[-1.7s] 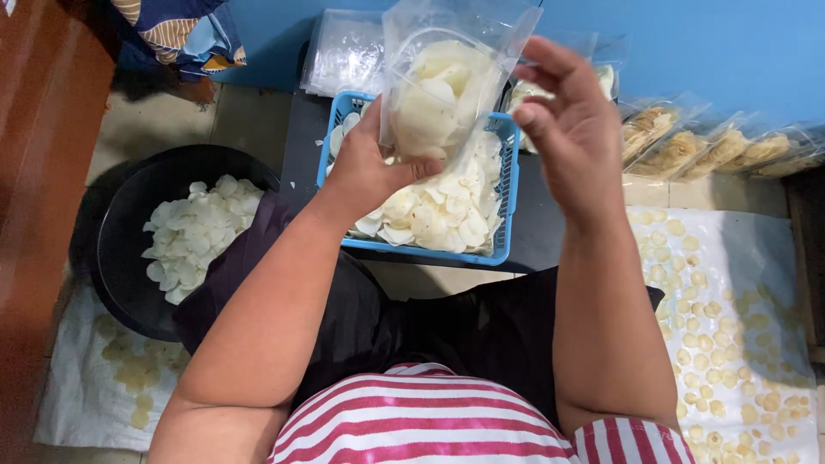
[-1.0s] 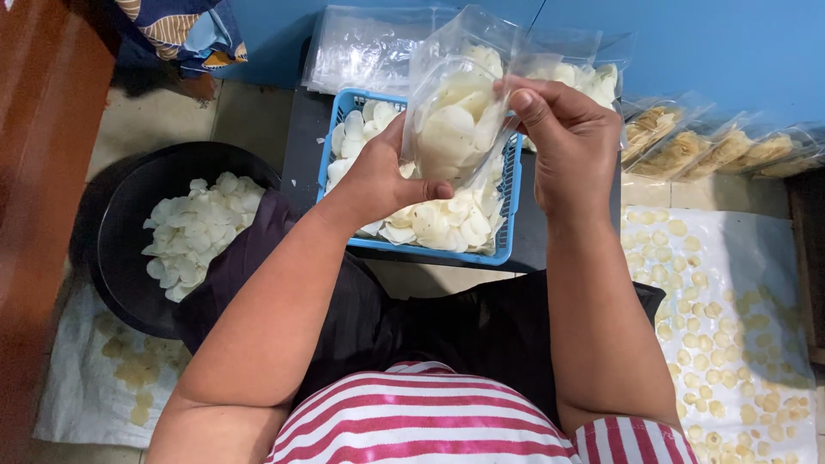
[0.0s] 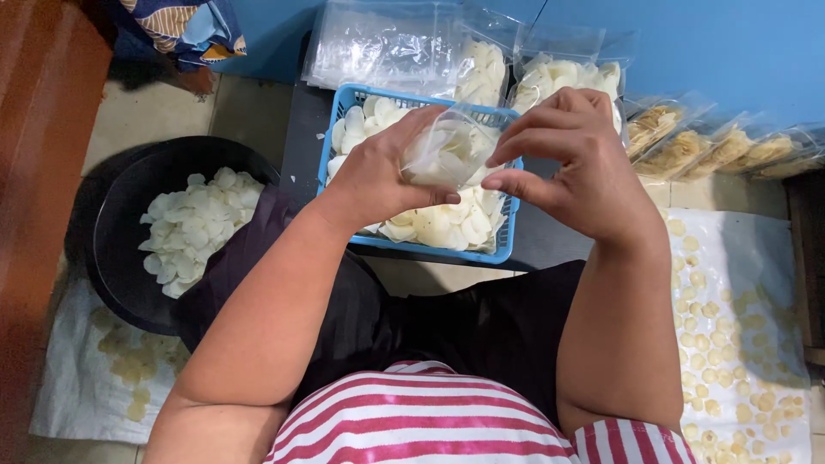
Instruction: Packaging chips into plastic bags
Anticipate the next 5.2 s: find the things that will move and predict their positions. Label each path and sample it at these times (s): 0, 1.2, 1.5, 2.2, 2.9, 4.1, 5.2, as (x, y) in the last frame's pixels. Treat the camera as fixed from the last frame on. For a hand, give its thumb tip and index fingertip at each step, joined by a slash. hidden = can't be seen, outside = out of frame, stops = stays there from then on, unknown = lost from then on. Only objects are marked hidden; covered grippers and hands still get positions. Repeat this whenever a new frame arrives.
clear zip bag of white chips: (447, 155) (451, 162) (455, 160) (435, 162) (436, 167) (451, 140) (450, 136)
left hand: (455, 208)/(447, 114) (454, 166)/(460, 105) (445, 157)/(461, 113) (385, 109)/(423, 82) (405, 118)/(435, 93) (420, 127)/(421, 129) (419, 120)/(420, 96)
right hand: (482, 194)/(496, 171) (480, 139)/(503, 152) (474, 133)/(501, 144) (514, 109)/(508, 89) (497, 117)/(500, 123) (514, 112)/(515, 112) (503, 119)/(508, 117)

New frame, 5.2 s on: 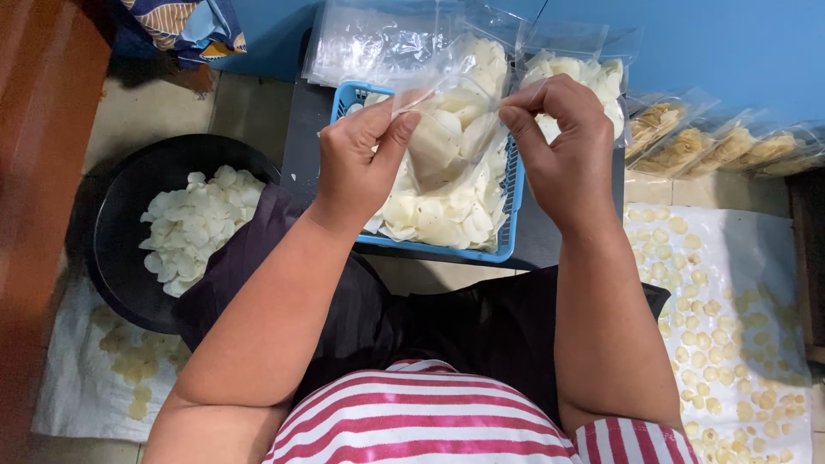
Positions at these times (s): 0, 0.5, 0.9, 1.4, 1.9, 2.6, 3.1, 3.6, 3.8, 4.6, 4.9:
clear zip bag of white chips: (450, 133) (450, 135) (447, 135) (450, 135) (444, 137) (440, 141) (443, 142) (446, 153) (442, 155) (438, 156) (435, 156)
left hand: (418, 116)/(420, 92) (414, 116)/(410, 117) (410, 118)/(410, 117) (415, 119)/(414, 105) (414, 117)/(413, 98) (408, 115)/(408, 106) (412, 119)/(413, 107) (416, 127)/(419, 114) (446, 155)/(425, 90) (433, 139)/(426, 111) (431, 141)/(429, 123)
right hand: (504, 115)/(508, 114) (507, 114)/(513, 109) (502, 115)/(507, 111) (506, 118)/(509, 113) (504, 115)/(509, 114) (500, 122)/(502, 117) (498, 118)/(503, 119) (506, 124)/(509, 126) (498, 130)/(500, 130) (486, 133)/(487, 135) (475, 147)/(477, 138)

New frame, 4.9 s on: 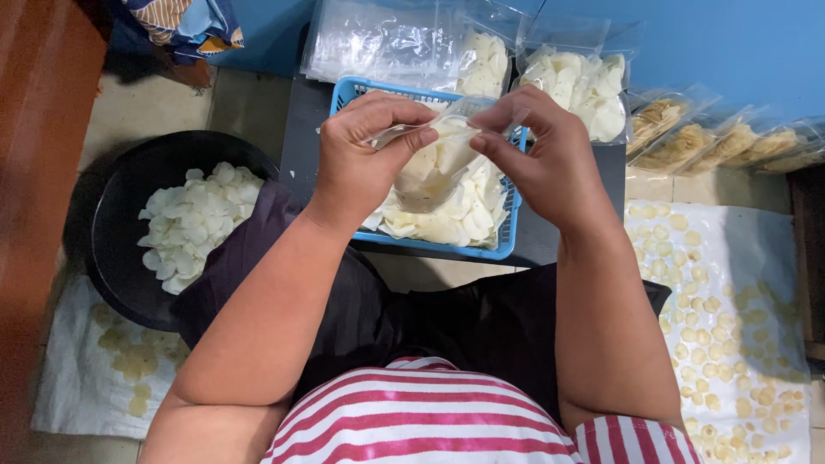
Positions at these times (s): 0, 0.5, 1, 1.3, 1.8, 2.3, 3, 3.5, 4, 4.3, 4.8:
clear zip bag of white chips: (437, 152) (437, 152) (436, 153) (444, 147) (450, 147) (446, 142) (446, 145) (446, 149) (439, 170) (415, 135) (436, 73)
left hand: (433, 136)/(431, 118) (434, 139)/(435, 124) (434, 137)/(432, 120) (430, 134)/(420, 75) (416, 113)/(431, 98) (419, 120)/(429, 100) (450, 154)/(447, 95) (421, 116)/(426, 93) (414, 114)/(415, 111) (363, 80)/(364, 76) (371, 79)/(372, 53)
right hand: (477, 143)/(479, 134) (478, 140)/(487, 134) (477, 139)/(481, 134) (488, 131)/(497, 130) (490, 132)/(491, 118) (489, 122)/(497, 120) (500, 115)/(498, 100) (497, 109)/(499, 110) (490, 113)/(489, 116) (455, 129)/(445, 126) (500, 103)/(488, 99)

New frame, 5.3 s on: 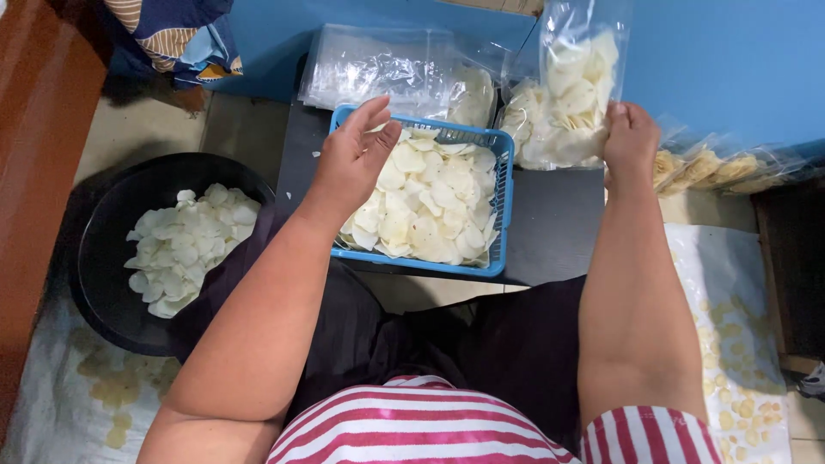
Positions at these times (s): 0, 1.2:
right hand: (627, 105)/(615, 103) (619, 118)/(617, 127)

